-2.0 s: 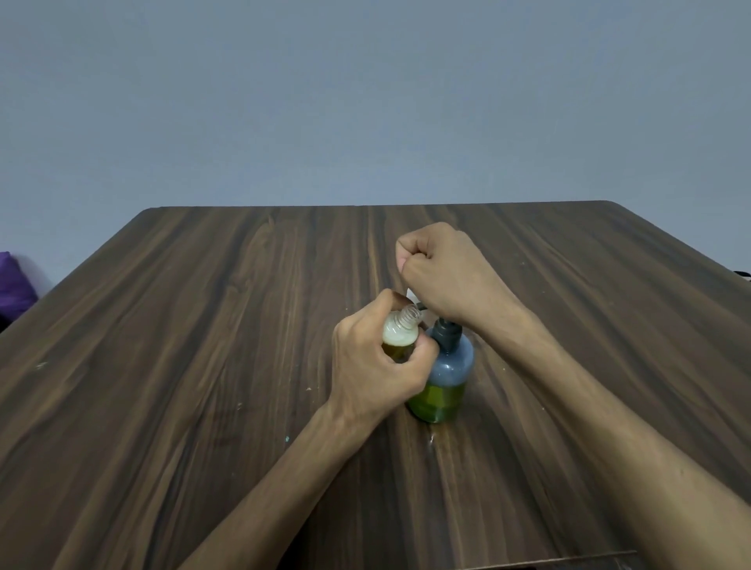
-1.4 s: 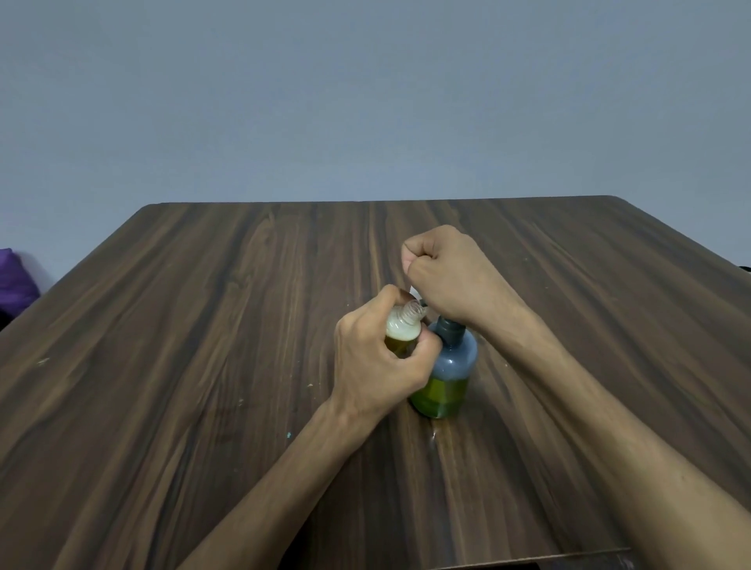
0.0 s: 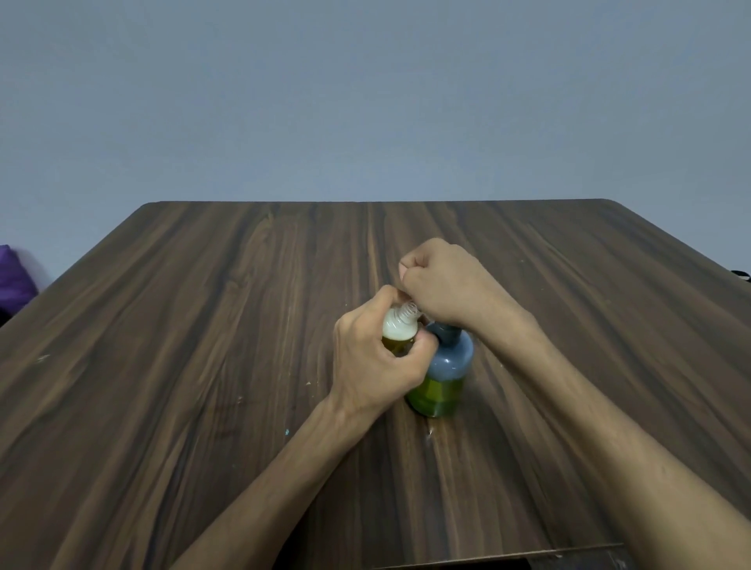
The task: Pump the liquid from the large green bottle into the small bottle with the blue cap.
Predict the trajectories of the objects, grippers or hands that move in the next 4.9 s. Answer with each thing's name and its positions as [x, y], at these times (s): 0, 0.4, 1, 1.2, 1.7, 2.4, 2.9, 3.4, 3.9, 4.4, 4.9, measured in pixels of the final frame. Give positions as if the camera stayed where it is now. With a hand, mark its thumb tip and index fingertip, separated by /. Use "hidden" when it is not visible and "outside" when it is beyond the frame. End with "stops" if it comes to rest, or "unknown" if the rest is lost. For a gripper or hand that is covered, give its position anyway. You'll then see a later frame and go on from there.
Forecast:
right hand: [418, 278]/[419, 292] [418, 274]/[420, 288] [424, 265]/[431, 275] [420, 276]/[424, 290] [422, 273]/[425, 286] [422, 277]/[423, 291] [420, 273]/[424, 289] [421, 266]/[420, 282] [422, 275]/[424, 292] [423, 266]/[424, 282] [423, 269]/[425, 284]

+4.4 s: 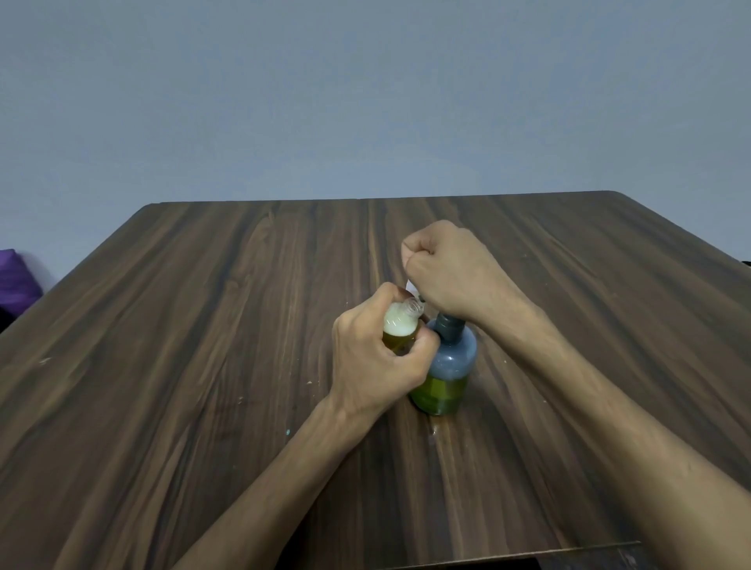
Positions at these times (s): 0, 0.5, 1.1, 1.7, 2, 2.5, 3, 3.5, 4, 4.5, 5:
right hand: [423, 261]/[424, 277] [423, 264]/[425, 280] [422, 267]/[423, 284] [418, 267]/[421, 285] [420, 271]/[421, 287] [417, 267]/[420, 285] [424, 264]/[425, 281] [420, 271]/[419, 287] [414, 266]/[404, 287] [407, 266]/[396, 290] [409, 269]/[399, 293]

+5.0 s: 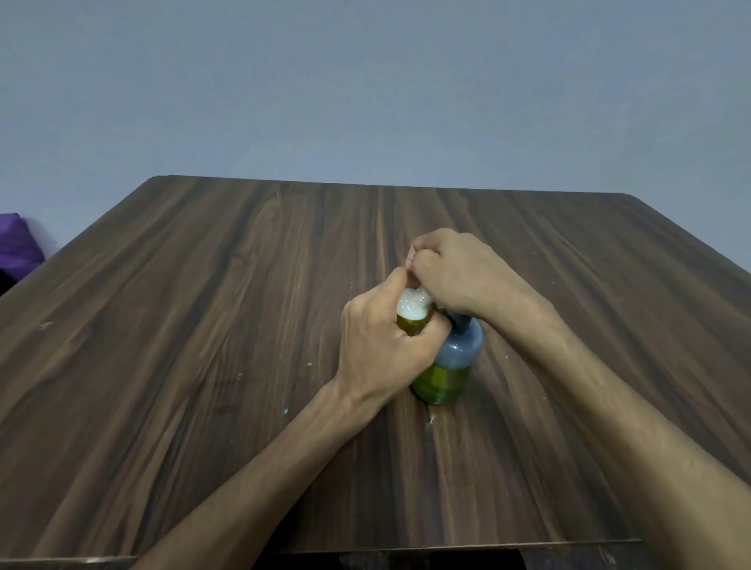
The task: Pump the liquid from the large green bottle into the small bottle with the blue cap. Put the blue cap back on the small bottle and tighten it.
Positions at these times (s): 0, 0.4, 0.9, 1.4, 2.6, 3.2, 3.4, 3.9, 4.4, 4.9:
small clear bottle for yellow-green liquid: [412, 317] [413, 317] [412, 317] [411, 318] [408, 320] [409, 319] [409, 319] [404, 317] [360, 292] [351, 291]
left hand: [441, 305]/[423, 299] [440, 305]/[424, 297] [436, 305]/[420, 302] [435, 306]/[418, 303] [433, 307]/[415, 305] [434, 307]/[417, 306] [436, 306]/[420, 303] [426, 302]/[413, 300] [386, 284]/[384, 284] [375, 287]/[364, 284]
right hand: [419, 256]/[407, 279] [417, 250]/[403, 272] [420, 248]/[406, 268] [416, 242]/[404, 262] [412, 247]/[403, 262] [415, 236]/[405, 253] [417, 245]/[403, 260] [472, 219]/[447, 226] [488, 277]/[472, 276] [460, 309]/[455, 296]

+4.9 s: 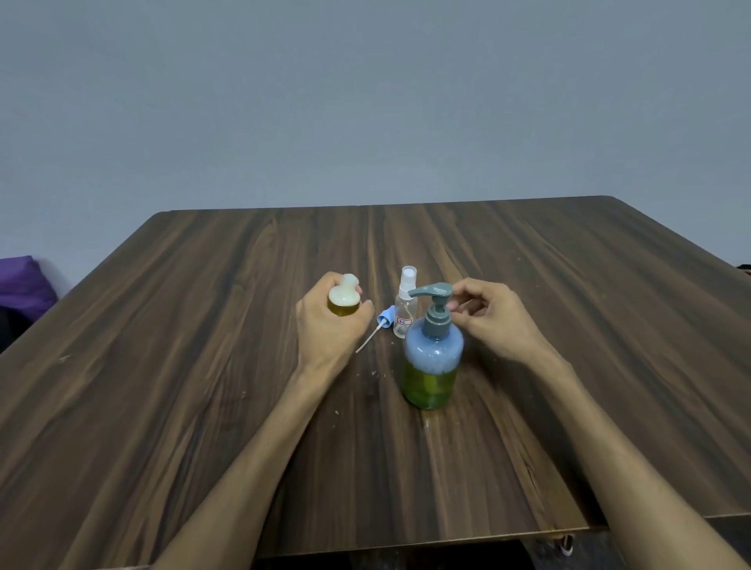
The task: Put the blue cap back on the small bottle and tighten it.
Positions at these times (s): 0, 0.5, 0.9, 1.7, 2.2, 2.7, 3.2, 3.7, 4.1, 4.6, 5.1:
small clear bottle for yellow-green liquid: [343, 307] [356, 321] [355, 321] [329, 357] [312, 384] [331, 371] [355, 345] [358, 350] [362, 355] stops
blue spray cap with dip tube: [387, 316] [387, 316] [387, 316] [387, 316] [383, 349] [396, 331] [414, 303] [411, 247] [389, 272] [371, 314] [372, 318]
large green pump bottle: [432, 358] [432, 358] [432, 358] [432, 358] [433, 360] [451, 341] [472, 308] stops
left hand: [365, 302]/[355, 299] [376, 338]/[362, 316] [366, 330]/[359, 317] [355, 366]/[348, 359] [356, 381]/[340, 379] [368, 368]/[354, 367] [381, 341]/[371, 338] [378, 350]/[373, 342] [389, 356]/[377, 348] [384, 362]/[388, 344] [380, 362]/[377, 357]
right hand: [446, 317]/[440, 305] [425, 323]/[423, 300] [444, 308]/[436, 299] [458, 384]/[451, 392] [366, 365]/[354, 388] [382, 343]/[369, 358] [403, 318]/[391, 325] [394, 269]/[383, 262] [376, 295]/[369, 291] [361, 336]/[363, 332] [364, 325]/[364, 316]

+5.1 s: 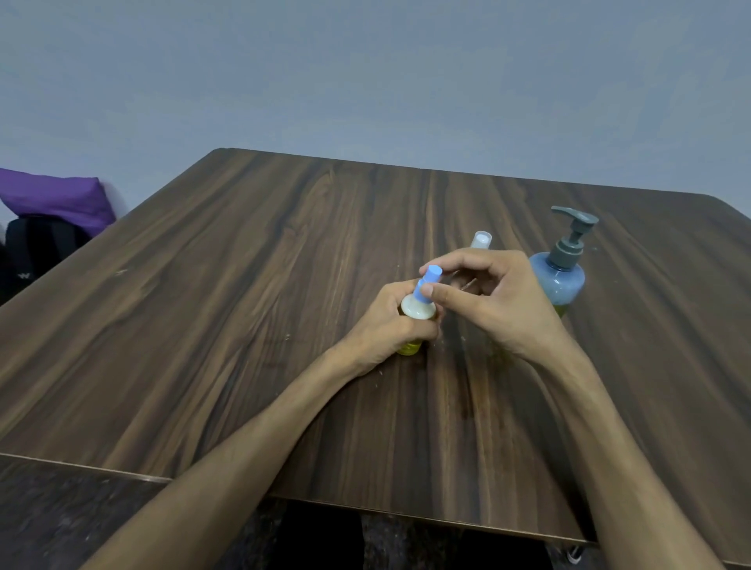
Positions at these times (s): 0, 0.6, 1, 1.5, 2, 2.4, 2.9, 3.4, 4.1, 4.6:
small clear bottle for yellow-green liquid: [414, 323] [413, 323] [414, 324] [414, 325] [412, 325] [413, 324] [413, 325] [415, 325] [417, 318] [430, 307]
blue spray cap with dip tube: [428, 283] [425, 285] [427, 285] [426, 287] [426, 287] [427, 287] [427, 288] [428, 289] [428, 282] [436, 270]
left hand: [434, 330]/[431, 324] [431, 334]/[429, 324] [431, 334]/[432, 326] [431, 337]/[427, 325] [431, 335]/[428, 322] [432, 336]/[428, 325] [431, 336]/[430, 324] [428, 339]/[426, 326] [431, 326]/[436, 313] [431, 315]/[434, 281]
right hand: [426, 286]/[428, 276] [429, 298]/[415, 273] [419, 298]/[420, 278] [405, 306]/[424, 275] [414, 303]/[431, 294] [410, 301]/[433, 289] [410, 303]/[428, 297] [406, 304]/[427, 293] [409, 293]/[431, 297] [432, 281]/[431, 267]

